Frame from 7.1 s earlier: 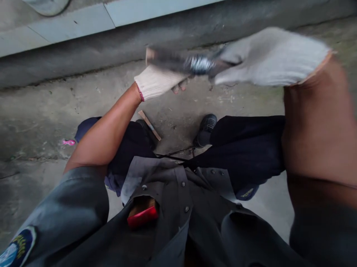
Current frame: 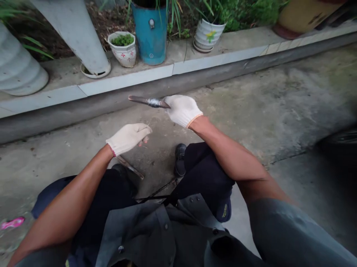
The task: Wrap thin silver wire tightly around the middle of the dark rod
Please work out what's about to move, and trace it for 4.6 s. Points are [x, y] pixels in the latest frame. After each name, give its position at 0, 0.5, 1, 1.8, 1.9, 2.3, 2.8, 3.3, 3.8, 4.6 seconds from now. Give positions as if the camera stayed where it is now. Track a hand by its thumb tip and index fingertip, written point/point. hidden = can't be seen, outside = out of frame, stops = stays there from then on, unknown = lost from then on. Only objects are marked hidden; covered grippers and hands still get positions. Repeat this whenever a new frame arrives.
dark rod with silver wire coil: [152, 102] [154, 139] [146, 99] [142, 116] [146, 102] [153, 137] [144, 113] [157, 126] [139, 129] [154, 142]
wooden stick wire spool: [131, 167] [127, 169] [128, 170] [133, 169] [134, 168] [131, 170] [129, 173] [128, 174] [133, 175] [134, 170]
left hand: [152, 130]/[150, 138] [144, 131]/[141, 138] [153, 133]/[152, 139] [153, 133]/[150, 141] [154, 133]/[150, 141] [145, 130]/[140, 139] [150, 129]/[147, 139] [148, 132]/[143, 141] [146, 129]/[141, 137] [147, 130]/[138, 139]
right hand: [168, 108]/[167, 107] [171, 136]/[169, 136] [164, 110]/[163, 109] [162, 123]/[163, 120] [163, 112]/[162, 111] [169, 133]/[165, 133] [161, 121]/[162, 120] [169, 124]/[167, 125] [161, 132]/[162, 129] [173, 140]/[173, 138]

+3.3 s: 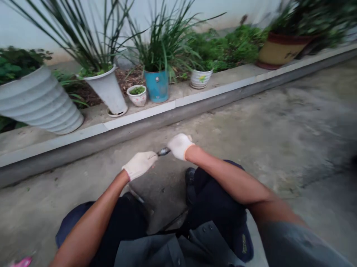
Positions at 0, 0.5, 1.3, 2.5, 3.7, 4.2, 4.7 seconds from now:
dark rod with silver wire coil: [163, 152] [149, 156] [162, 167] [152, 148] [146, 149] [153, 131] [161, 163]
wooden stick wire spool: [139, 199] [144, 199] [145, 195] [148, 191] [150, 190] [148, 191] [143, 195]
right hand: [173, 149]/[172, 150] [167, 157]/[168, 154] [178, 164]/[178, 162] [168, 149]/[168, 146] [163, 154]/[163, 152] [166, 137]/[164, 136] [176, 159]/[174, 160]

